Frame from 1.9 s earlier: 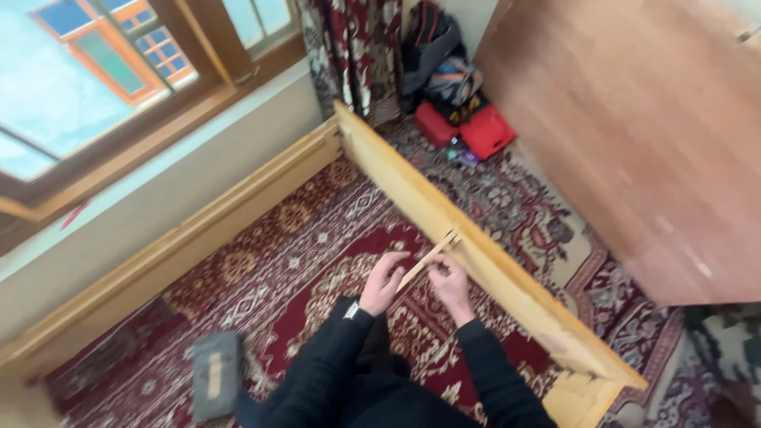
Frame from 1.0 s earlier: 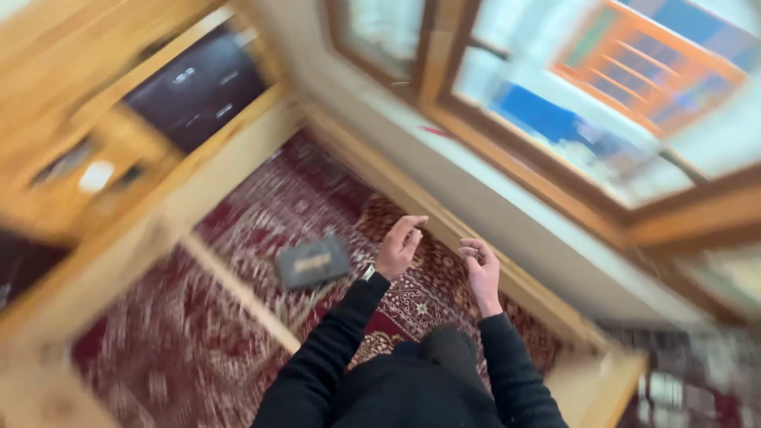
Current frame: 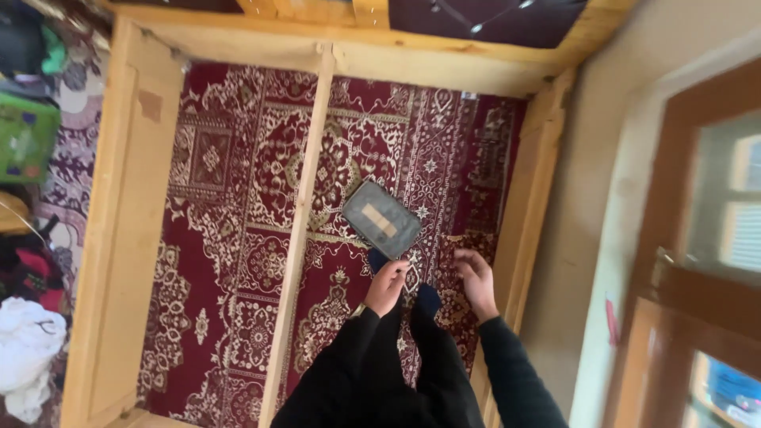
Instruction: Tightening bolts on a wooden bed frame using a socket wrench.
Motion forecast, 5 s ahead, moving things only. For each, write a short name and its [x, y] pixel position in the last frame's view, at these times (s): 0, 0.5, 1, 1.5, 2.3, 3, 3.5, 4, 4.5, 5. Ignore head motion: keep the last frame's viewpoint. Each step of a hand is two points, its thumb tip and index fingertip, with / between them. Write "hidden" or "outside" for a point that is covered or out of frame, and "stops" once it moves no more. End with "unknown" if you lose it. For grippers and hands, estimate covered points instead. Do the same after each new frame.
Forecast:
grey fabric tool bag: [382, 219] [382, 219] [391, 218] [392, 195] stops
left hand: [403, 272]/[409, 263] [378, 203]/[372, 192] [351, 216]/[349, 216] [365, 221]/[363, 220] [368, 223]/[364, 220] [367, 216]/[367, 216] stops
right hand: [461, 263]/[455, 252] [435, 220]/[442, 225] [426, 218]/[425, 225] [424, 173]/[426, 169] [424, 175]/[426, 171] [381, 221]/[383, 221] [376, 219]/[377, 223] [383, 223]/[388, 226] [393, 217]/[397, 220] [428, 203]/[431, 205]

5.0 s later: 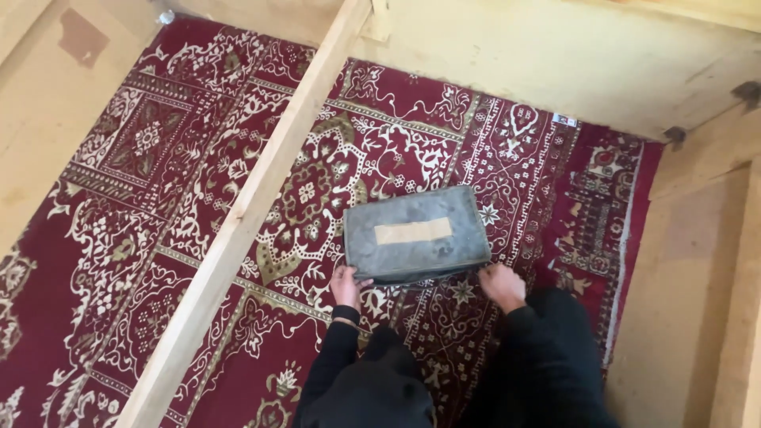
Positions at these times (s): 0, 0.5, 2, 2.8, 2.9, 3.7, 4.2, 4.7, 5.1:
grey fabric tool bag: [415, 235] [415, 234] [414, 235] [426, 203] [424, 200] [411, 213] [414, 224] [411, 203] [411, 203]
left hand: [355, 267]/[351, 269] [343, 243]/[339, 249] [454, 258]/[451, 257] [428, 157]/[435, 166] [419, 156]/[426, 143] [347, 191]/[337, 201] [357, 194]/[349, 204] [342, 220]/[336, 212] [360, 250]/[355, 231]
right hand: [481, 273]/[483, 279] [493, 258]/[494, 263] [489, 232]/[486, 231] [488, 211]/[483, 206] [485, 219]/[481, 213] [462, 160]/[458, 172] [460, 173]/[466, 182] [423, 223]/[415, 211] [422, 246]/[416, 237]

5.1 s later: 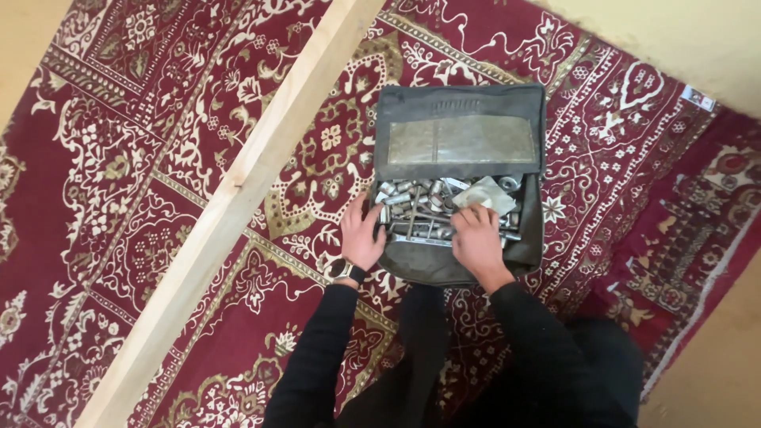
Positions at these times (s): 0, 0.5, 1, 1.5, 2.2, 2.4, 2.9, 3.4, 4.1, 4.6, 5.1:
wide metal socket: hidden hidden hidden [528, 245] [585, 279] [574, 262] [575, 272] [518, 266] hidden hidden hidden
left hand: [383, 226]/[381, 204] [458, 248]/[464, 227] [449, 237]/[463, 221] [463, 252]/[473, 234] [495, 277]/[504, 259] [499, 280]/[507, 258] [487, 287]/[510, 270] [474, 272]/[487, 261] [398, 207]/[401, 196] [410, 218]/[417, 199] [410, 220]/[407, 219]
right hand: [458, 235]/[454, 223] [533, 241]/[525, 229] [497, 247]/[511, 246] [534, 245]/[531, 246] [591, 293]/[580, 267] [581, 278]/[574, 257] [578, 283]/[579, 261] [517, 273]/[521, 260] [501, 252]/[506, 235] [498, 255]/[499, 238] [486, 235]/[482, 223]

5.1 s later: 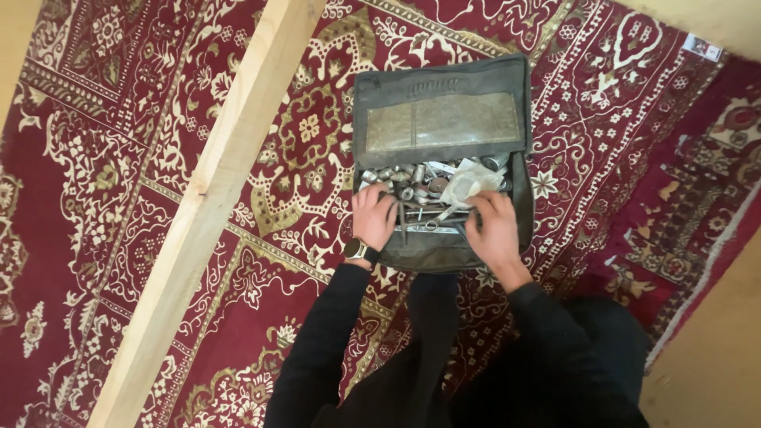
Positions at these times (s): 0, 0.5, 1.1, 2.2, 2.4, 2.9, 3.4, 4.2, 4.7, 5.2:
slim chrome socket: hidden hidden [432, 208] outside outside outside outside [547, 204] [482, 216] [472, 212]
left hand: [396, 205]/[393, 204] [400, 197]/[396, 186] [429, 211]/[427, 193] [605, 180]/[627, 166] [607, 163]/[604, 156] [586, 159]/[568, 170] [599, 153]/[580, 165] [531, 204]/[546, 187] [466, 219]/[474, 201] [458, 217]/[464, 202]
right hand: [473, 216]/[467, 203] [457, 236]/[451, 225] [450, 230]/[451, 208] outside/[746, 183] outside outside outside [553, 215]/[556, 194] [494, 225]/[495, 202] [484, 221]/[484, 200]

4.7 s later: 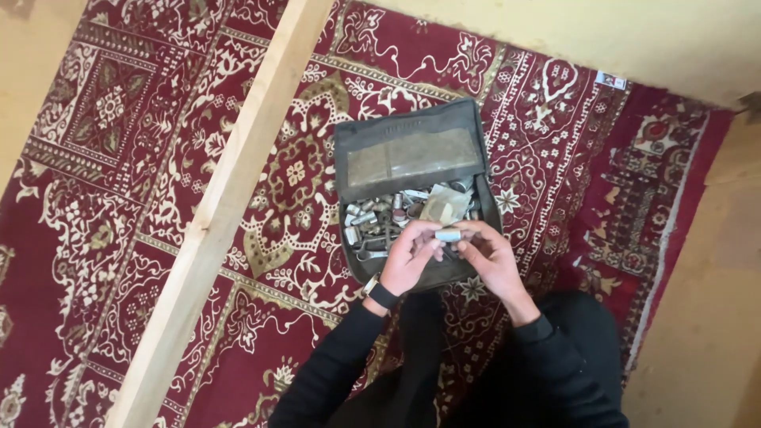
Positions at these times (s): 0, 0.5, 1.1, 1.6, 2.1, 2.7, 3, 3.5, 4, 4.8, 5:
wide metal socket: hidden hidden hidden hidden [477, 228] [482, 229] [483, 227] [473, 231] [473, 241] outside outside
slim chrome socket: [448, 235] [440, 235] [420, 249] [430, 258] [429, 254] [432, 255] [433, 254] [431, 254] [433, 258] [552, 208] [567, 202]
left hand: [436, 240]/[440, 224] [429, 240]/[433, 227] [413, 255]/[412, 242] [423, 264]/[422, 252] [421, 260]/[420, 248] [424, 260]/[423, 250] [425, 259]/[424, 249] [423, 259]/[424, 247] [424, 258]/[428, 247] [547, 205]/[548, 202] [563, 197]/[561, 196]
right hand: [459, 242]/[457, 223] [451, 241]/[449, 223] [464, 253]/[461, 237] [465, 251]/[464, 236] [474, 238]/[488, 223] [495, 223]/[490, 232] [497, 220]/[488, 232] [483, 231]/[479, 230] [482, 238]/[473, 224] outside outside

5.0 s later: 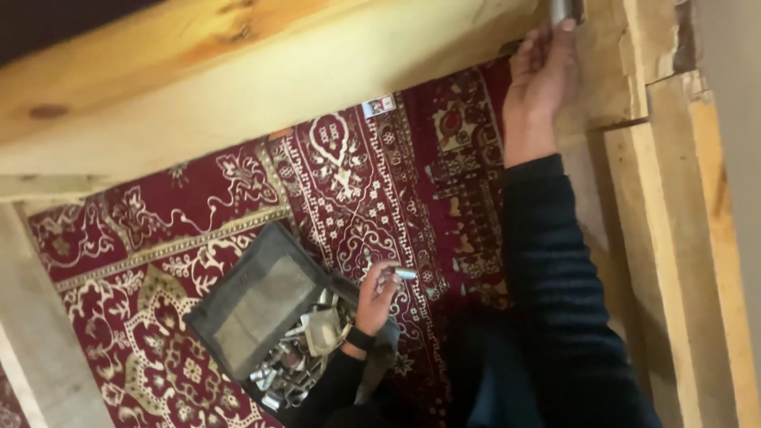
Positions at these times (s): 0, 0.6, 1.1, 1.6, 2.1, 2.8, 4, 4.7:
wide metal socket: [561, 11] [565, 6] [478, 105] [393, 270] [336, 381] stops
slim chrome socket: [405, 273] [414, 269] [374, 320] [322, 376] [304, 406] [318, 404] [332, 408] [320, 408]
long metal wrench handle: hidden hidden hidden hidden hidden hidden [298, 341] [305, 323]
left hand: [397, 276]/[400, 266] [406, 270]/[410, 260] [365, 322]/[367, 309] [333, 383]/[318, 367] [304, 409]/[298, 401] [311, 403]/[315, 396] [324, 397]/[322, 391] [325, 398]/[319, 392]
right hand: [569, 29]/[560, 23] [576, 17]/[565, 14] [483, 114]/[478, 95] [326, 374]/[324, 366] [296, 333]/[294, 323] [298, 330]/[295, 316] [334, 326]/[330, 320] [349, 302]/[343, 297]

